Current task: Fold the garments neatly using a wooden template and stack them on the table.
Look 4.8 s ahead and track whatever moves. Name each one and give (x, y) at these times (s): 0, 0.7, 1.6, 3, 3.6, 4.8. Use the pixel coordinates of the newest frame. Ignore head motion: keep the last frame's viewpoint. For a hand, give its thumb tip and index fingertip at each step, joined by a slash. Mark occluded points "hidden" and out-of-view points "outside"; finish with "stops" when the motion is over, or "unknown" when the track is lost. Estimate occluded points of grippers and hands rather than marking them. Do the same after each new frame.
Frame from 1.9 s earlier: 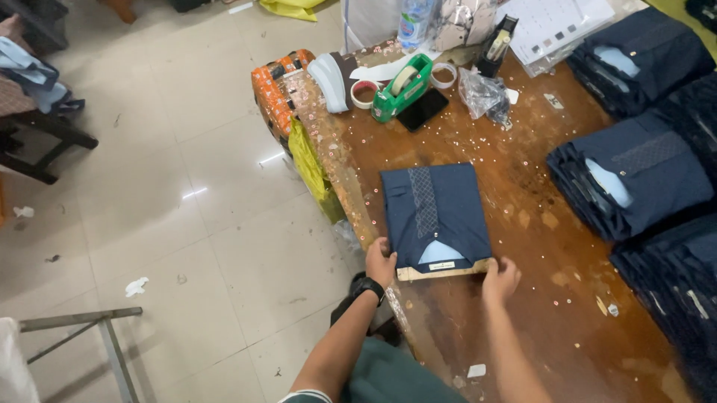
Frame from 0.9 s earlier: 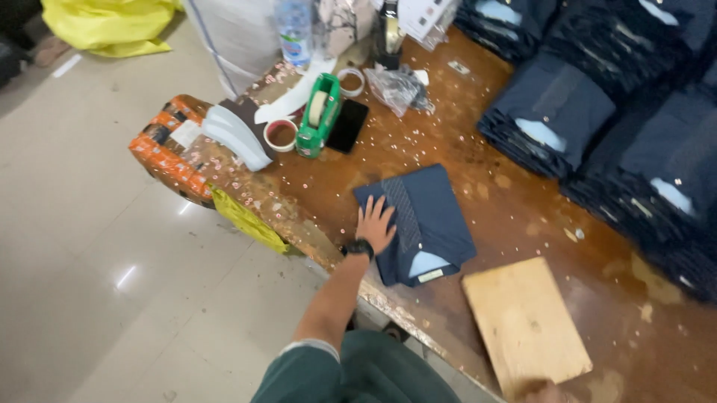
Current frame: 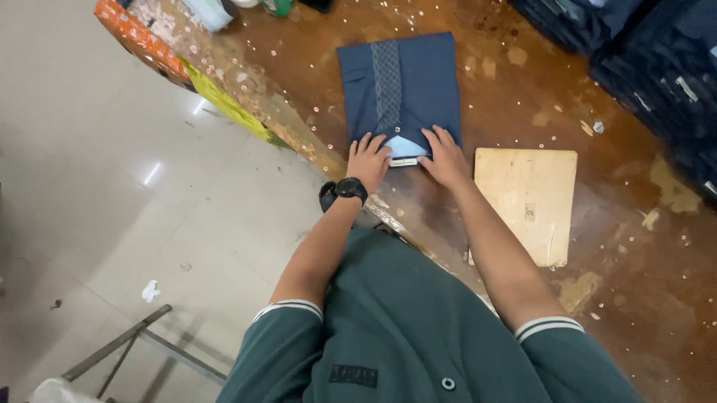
navy shirt with patterned placket: (400, 98) (401, 101) (412, 125) outside stops
left hand: (388, 162)/(389, 152) (363, 143)/(348, 136) (377, 94)/(368, 92) outside (358, 196)/(362, 175) outside
right hand: (420, 158)/(423, 130) (444, 140)/(453, 122) (449, 121)/(458, 131) outside (373, 202)/(373, 181) outside

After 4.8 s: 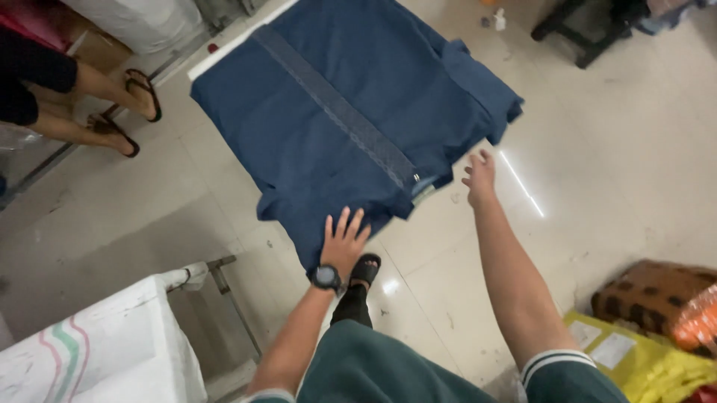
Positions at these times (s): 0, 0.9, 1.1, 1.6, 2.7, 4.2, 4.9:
navy shirt with patterned placket: (347, 114) (602, 290) outside outside outside outside outside
left hand: (365, 234)/(370, 226) (560, 322)/(571, 333) outside outside outside outside outside
right hand: (471, 155)/(482, 151) outside outside outside outside outside outside

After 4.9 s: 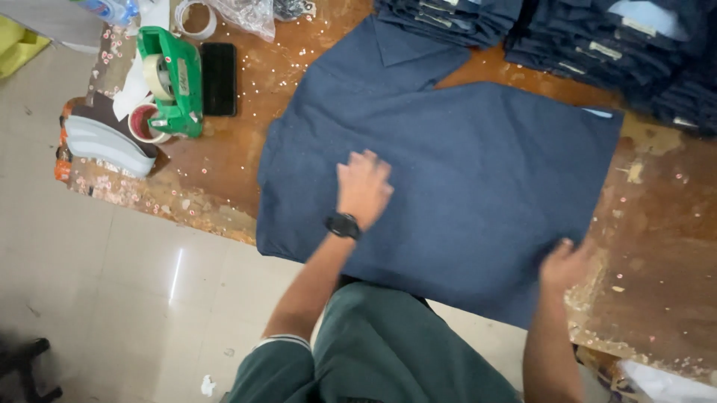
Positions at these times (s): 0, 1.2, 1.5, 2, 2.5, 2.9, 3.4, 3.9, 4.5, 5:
wooden folding board: hidden hidden (670, 234) (471, 219) (446, 211) (445, 200) (324, 169) (318, 160) (299, 148) (299, 148)
navy shirt with patterned placket: (431, 179) (426, 182) (432, 190) (423, 169) (410, 159) (407, 127) (423, 171) (423, 171) (442, 187) (427, 238)
left hand: (385, 187)/(384, 168) (466, 255)/(476, 230) (470, 255)/(478, 231) (370, 127)/(383, 115) (377, 78)/(382, 59) (296, 152)/(296, 138) (240, 180)/(234, 165) (249, 169)/(237, 153) (269, 258)/(261, 244) (258, 302)/(258, 297)
right hand: (569, 242)/(590, 237) (568, 242)/(583, 231) outside (556, 203)/(554, 212) (506, 185)/(507, 199) (506, 179)/(505, 191) (372, 126)/(377, 129) (400, 248)/(410, 235) (490, 323)/(493, 325) (489, 357)/(487, 344)

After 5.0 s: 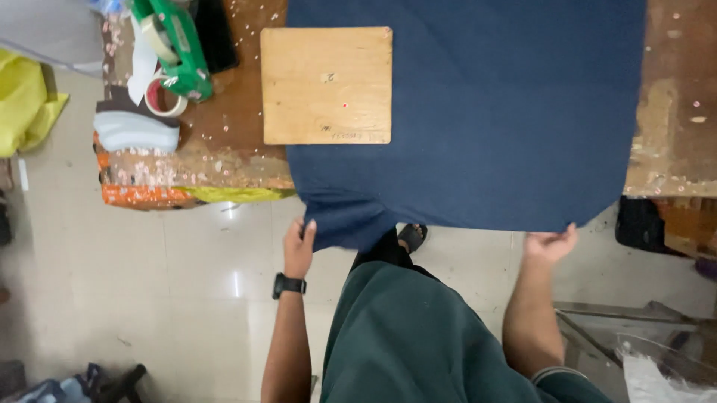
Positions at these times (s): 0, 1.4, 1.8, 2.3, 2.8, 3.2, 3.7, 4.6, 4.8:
navy shirt with patterned placket: (465, 112) (477, 39) (475, 25) (469, 23) (453, 41) (460, 66) (458, 75) (457, 81) (443, 80)
left hand: (311, 222)/(310, 220) (413, 65)/(401, 46) (419, 56)/(410, 43) outside (311, 9)/(307, 16) (323, 81)/(310, 88) (395, 59)/(391, 42) (455, 80)/(441, 65) (548, 99)/(536, 74)
right hand: (570, 217)/(562, 209) (589, 57)/(598, 51) (591, 36)/(600, 28) outside (637, 35)/(636, 22) (642, 84)/(637, 70) (549, 77)/(560, 56) (647, 24)/outside (619, 60)/(616, 33)

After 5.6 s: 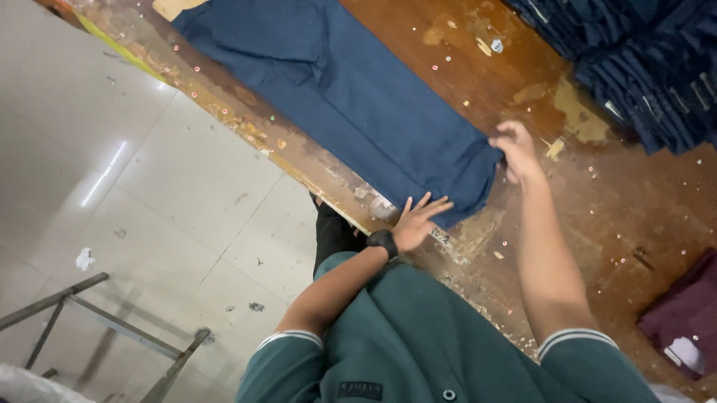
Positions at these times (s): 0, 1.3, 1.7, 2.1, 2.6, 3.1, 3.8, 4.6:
wooden folding board: (175, 7) (175, 7) (175, 7) outside (278, 87) (304, 120) (310, 118) (460, 124)
navy shirt with patterned placket: (347, 101) (264, 16) outside outside outside (254, 30) (251, 24) (235, 12)
left hand: (431, 223)/(447, 203) (277, 93)/(278, 91) (186, 29)/(193, 39) (166, 7)/(162, 20) (186, 83)/(189, 68) (212, 87)/(211, 91) (217, 85)/(214, 77) (207, 80)/(188, 55)
right hand: (488, 141)/(498, 130) (281, 5)/(284, 1) outside outside outside (328, 53)/(337, 49) (329, 51)/(332, 39) (325, 112)/(324, 110)

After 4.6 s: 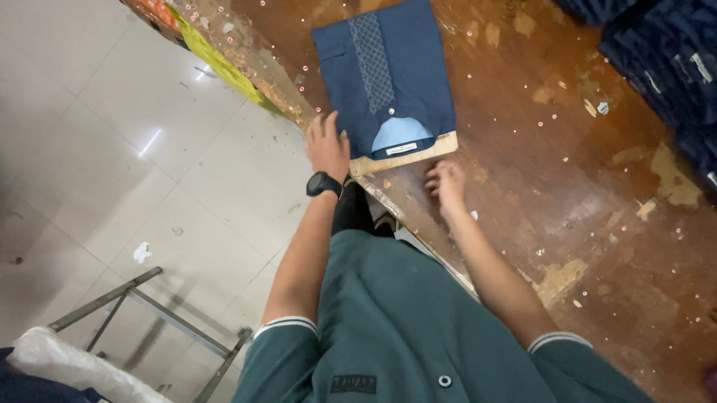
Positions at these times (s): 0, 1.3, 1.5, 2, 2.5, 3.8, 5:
navy shirt with patterned placket: (384, 78) (385, 81) (381, 83) (422, 139) (437, 178) outside outside
left hand: (344, 134)/(335, 113) (346, 116)/(329, 106) (352, 112)/(333, 109) (386, 133)/(376, 122) (415, 139)/(404, 135) outside outside
right hand: (442, 166)/(439, 163) (490, 96)/(502, 92) (428, 72)/(447, 62) (456, 149)/(460, 161) (461, 203)/(472, 199) outside outside

